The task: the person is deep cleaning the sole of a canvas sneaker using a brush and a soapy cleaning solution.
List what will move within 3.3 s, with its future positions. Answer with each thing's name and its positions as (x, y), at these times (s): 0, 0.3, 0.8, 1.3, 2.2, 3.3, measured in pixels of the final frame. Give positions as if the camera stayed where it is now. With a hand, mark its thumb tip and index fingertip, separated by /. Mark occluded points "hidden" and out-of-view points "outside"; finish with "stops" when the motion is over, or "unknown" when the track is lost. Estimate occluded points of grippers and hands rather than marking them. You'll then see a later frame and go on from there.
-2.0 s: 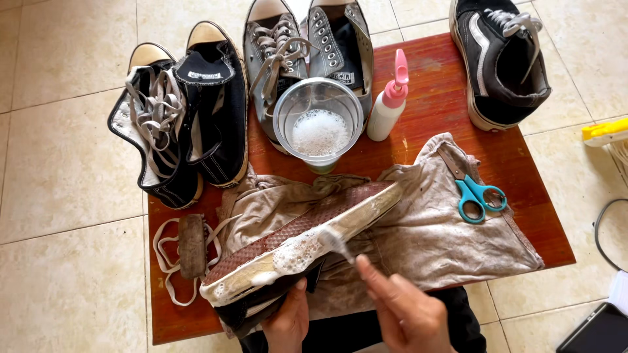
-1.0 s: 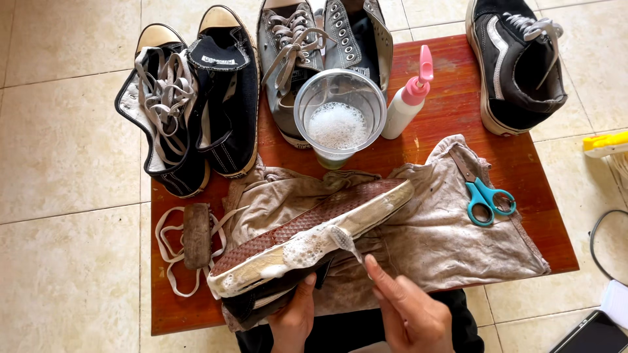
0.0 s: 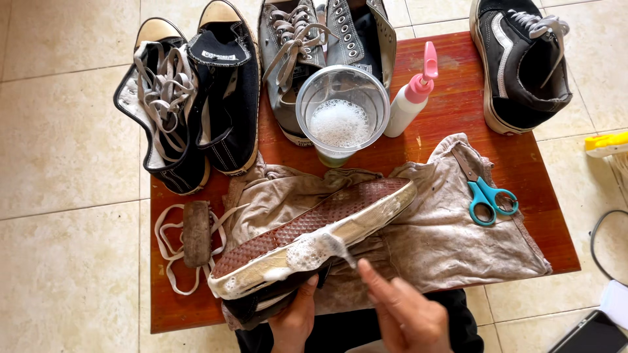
clear plastic toothbrush: (351, 261) (358, 255) (407, 220) (355, 260) (394, 236) (375, 246)
right hand: (370, 292)/(365, 265) (377, 287)/(371, 261) (414, 257)/(417, 230) (375, 292)/(368, 265) (405, 277)/(409, 248) (391, 283)/(390, 253)

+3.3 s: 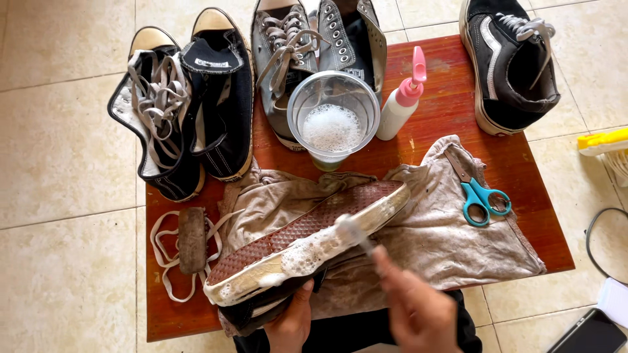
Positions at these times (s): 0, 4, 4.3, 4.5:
black canvas sneaker with brown sole: (299, 254) hidden (319, 250) (317, 249)
clear plastic toothbrush: (368, 247) (430, 107) (418, 135) (410, 147)
right hand: (384, 284)/(383, 254) (482, 82)/(476, 78) (442, 141)/(474, 142) (421, 163)/(441, 142)

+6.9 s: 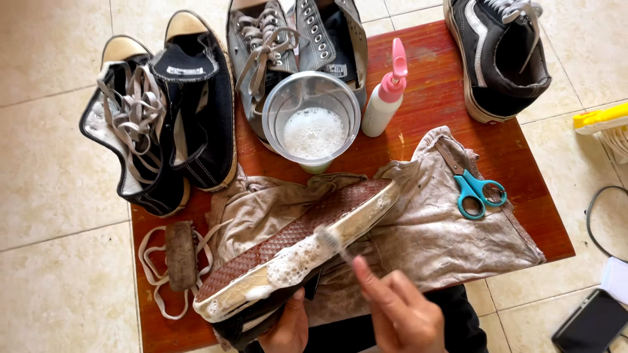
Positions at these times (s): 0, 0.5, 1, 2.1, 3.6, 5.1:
clear plastic toothbrush: (347, 257) (397, 219) (363, 244) (347, 259) (360, 245) (405, 214)
right hand: (376, 285)/(370, 258) (404, 260)/(402, 235) (381, 277)/(379, 250) (376, 286)/(372, 259) (383, 276)/(379, 253) (404, 256)/(410, 231)

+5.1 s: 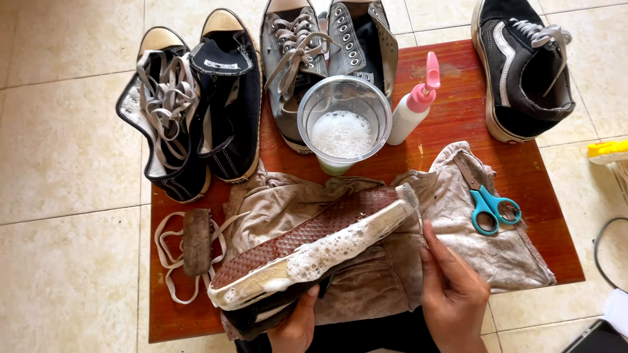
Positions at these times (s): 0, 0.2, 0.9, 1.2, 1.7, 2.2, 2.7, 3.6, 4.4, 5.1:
clear plastic toothbrush: (419, 221) (381, 248) (374, 249) (374, 250) (415, 224) (387, 249) (383, 249) (400, 239) (367, 259) (372, 255)
right hand: (415, 261)/(423, 237) (397, 277)/(399, 252) (395, 278)/(397, 252) (393, 281)/(393, 257) (415, 262)/(420, 237) (393, 285)/(394, 259) (399, 278)/(401, 254) (405, 278)/(404, 254) (390, 286)/(391, 259) (393, 286)/(393, 259)

